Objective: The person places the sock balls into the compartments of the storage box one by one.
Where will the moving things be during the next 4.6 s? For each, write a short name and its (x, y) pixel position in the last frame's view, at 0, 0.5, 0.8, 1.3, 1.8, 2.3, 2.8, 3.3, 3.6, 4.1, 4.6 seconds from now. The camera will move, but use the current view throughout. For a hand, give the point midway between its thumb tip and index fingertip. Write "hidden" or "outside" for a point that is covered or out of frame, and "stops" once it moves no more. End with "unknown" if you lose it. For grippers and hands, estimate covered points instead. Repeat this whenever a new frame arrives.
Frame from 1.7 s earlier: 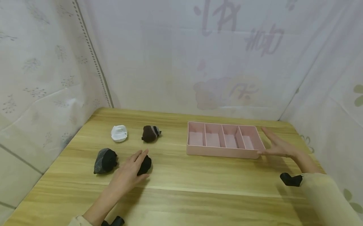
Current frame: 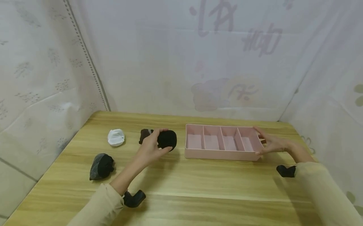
black sock ball: (167, 139) (194, 132) (198, 137) (198, 141) (197, 143) (193, 141) stops
left hand: (164, 139) (192, 131) (196, 136) (194, 141) (194, 143) (196, 138) (164, 144) (116, 159) (104, 166) stops

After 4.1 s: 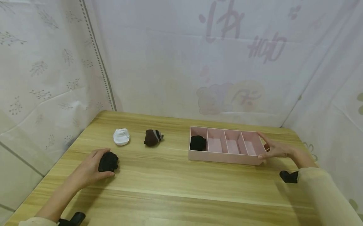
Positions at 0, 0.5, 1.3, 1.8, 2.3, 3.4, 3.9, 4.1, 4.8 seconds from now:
gray and black sock ball: (107, 163) (109, 162) (164, 141) (202, 132) (220, 137) (220, 146) stops
left hand: (106, 163) (108, 163) (163, 141) (201, 132) (219, 137) (216, 145) stops

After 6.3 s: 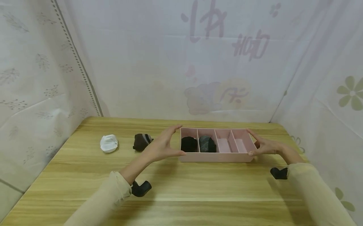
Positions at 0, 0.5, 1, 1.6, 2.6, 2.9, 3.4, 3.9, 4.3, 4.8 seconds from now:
brown striped sock ball: (142, 142) (142, 142) (142, 142) (145, 141) (144, 141) (145, 140) (153, 134) (175, 128) (199, 129) (217, 131)
left hand: (179, 139) (158, 140) (143, 139) (141, 140) (138, 141) (138, 141) (148, 135) (171, 129) (196, 129) (214, 132)

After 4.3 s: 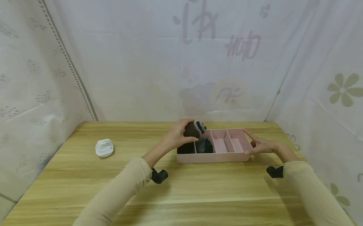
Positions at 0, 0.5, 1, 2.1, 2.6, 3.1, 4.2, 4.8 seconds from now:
brown striped sock ball: (194, 130) (212, 132) (220, 136) (225, 142) (225, 143) stops
left hand: (192, 130) (209, 133) (218, 136) (224, 141) (223, 143) stops

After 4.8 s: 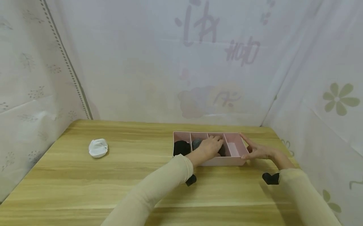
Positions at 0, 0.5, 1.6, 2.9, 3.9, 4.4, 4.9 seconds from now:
left hand: (218, 149) (221, 148) (170, 146) (115, 137) (102, 140) (100, 145) (99, 147)

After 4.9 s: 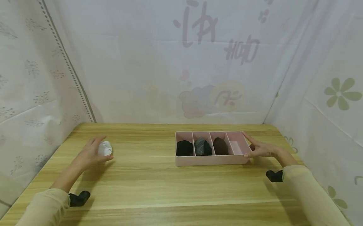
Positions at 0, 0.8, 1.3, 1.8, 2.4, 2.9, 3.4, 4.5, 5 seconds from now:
white sock ball: (104, 149) (104, 149) (104, 150) (105, 149) (109, 146) (118, 141) (133, 135) (184, 129) (202, 130)
left hand: (103, 148) (100, 148) (99, 150) (98, 148) (102, 144) (110, 138) (125, 133) (178, 126) (198, 128)

